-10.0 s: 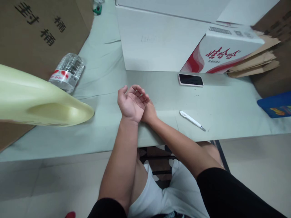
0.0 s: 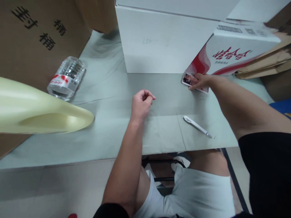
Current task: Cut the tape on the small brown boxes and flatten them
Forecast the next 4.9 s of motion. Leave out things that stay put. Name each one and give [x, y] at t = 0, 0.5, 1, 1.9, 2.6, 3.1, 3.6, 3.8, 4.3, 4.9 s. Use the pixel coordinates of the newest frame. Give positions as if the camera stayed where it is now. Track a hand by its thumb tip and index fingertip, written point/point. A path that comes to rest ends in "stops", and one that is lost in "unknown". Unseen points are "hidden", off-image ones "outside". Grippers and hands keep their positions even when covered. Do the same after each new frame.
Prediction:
small brown cardboard box: [101, 17] [101, 17] [101, 17] [75, 8] [156, 122] [220, 104] [214, 101] [208, 103] [190, 110] [180, 114]
left hand: [150, 100]/[152, 97] [151, 99]/[153, 98] [136, 92]/[139, 93] [109, 89]/[113, 95] [130, 91]/[128, 88] [136, 88]/[126, 82] [150, 92]/[148, 80] [152, 94]/[160, 88] [152, 93]/[159, 89] [150, 91]/[158, 87]
right hand: [187, 89]/[194, 75] [186, 93]/[187, 82] [149, 110]/[137, 101] [90, 43]/[86, 45] [193, 144]/[188, 154] [194, 128]/[213, 112] [191, 132]/[193, 122] [190, 136]/[189, 124] [188, 133]/[193, 114] [190, 118]/[186, 108]

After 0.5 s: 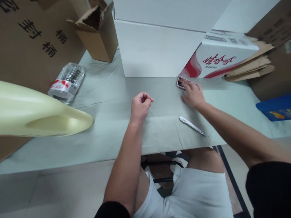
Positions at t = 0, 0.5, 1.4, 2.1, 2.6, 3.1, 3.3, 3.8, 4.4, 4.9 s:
small brown cardboard box: [99, 36] [99, 36] [78, 21] [153, 120] [208, 101] [200, 101] [196, 102] [183, 109] [175, 114] [191, 106]
left hand: [148, 101]/[150, 100] [134, 95]/[137, 96] [109, 93]/[112, 98] [129, 94]/[127, 91] [135, 91]/[126, 86] [147, 95]/[145, 84] [149, 96]/[157, 91] [149, 95]/[155, 92] [147, 93]/[155, 90] [145, 97]/[154, 92]
right hand: [181, 95]/[181, 85] [147, 112]/[135, 104] [91, 50]/[87, 52] [187, 140]/[183, 149] [188, 126]/[203, 111] [186, 130]/[186, 121] [184, 134]/[183, 122] [183, 131]/[187, 114] [184, 117]/[180, 109] [193, 114]/[187, 119]

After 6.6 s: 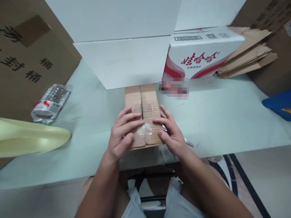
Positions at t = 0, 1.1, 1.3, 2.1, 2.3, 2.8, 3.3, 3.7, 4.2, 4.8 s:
white utility knife: [187, 142] [228, 139] [220, 135] [181, 150] [182, 150] [181, 150] [194, 152] [192, 152] [183, 150] [184, 150]
left hand: [134, 135]/[145, 123] [140, 131]/[149, 120] [141, 131]/[150, 120] [143, 138]/[143, 120] [144, 138]/[143, 121] [144, 138]/[144, 122] [143, 137]/[144, 123] [143, 137]/[144, 124] [144, 137]/[144, 123] [143, 135]/[145, 125]
right hand: [155, 132]/[150, 123] [243, 119]/[233, 134] [247, 121]/[201, 135] [165, 140]/[160, 138] [166, 138]/[160, 137] [163, 137]/[160, 136] [172, 138]/[166, 138] [173, 136]/[166, 135] [165, 135]/[161, 135] [165, 136]/[160, 134]

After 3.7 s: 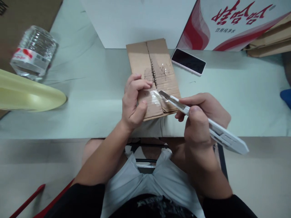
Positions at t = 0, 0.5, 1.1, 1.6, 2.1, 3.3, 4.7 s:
small brown cardboard box: [153, 79] [154, 78] [155, 78] [156, 78] [158, 79] [162, 78] [143, 107]
white utility knife: [209, 125] [199, 122] [201, 122] [206, 125] [210, 130] [254, 141] hidden
left hand: [150, 106]/[151, 92] [150, 107]/[152, 91] [149, 103]/[153, 93] [150, 106]/[152, 93] [150, 105]/[154, 94] [167, 120]/[162, 90] unknown
right hand: [187, 108]/[177, 106] [177, 106]/[171, 106] [177, 107]/[171, 105] [184, 108]/[174, 108] [185, 112]/[174, 112] [219, 117]/[201, 113] [191, 94]/[181, 82]

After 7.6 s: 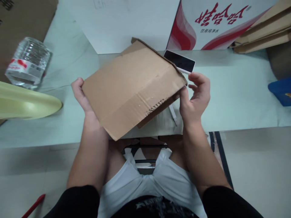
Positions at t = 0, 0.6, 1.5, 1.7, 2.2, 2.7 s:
small brown cardboard box: [133, 88] [139, 82] [121, 94] [116, 91] [116, 88] [119, 88]
right hand: [184, 88]/[186, 78] [138, 113]/[141, 107] [160, 106]/[153, 98] [154, 100]/[153, 86] [148, 105]/[148, 91] [162, 91]/[164, 78]

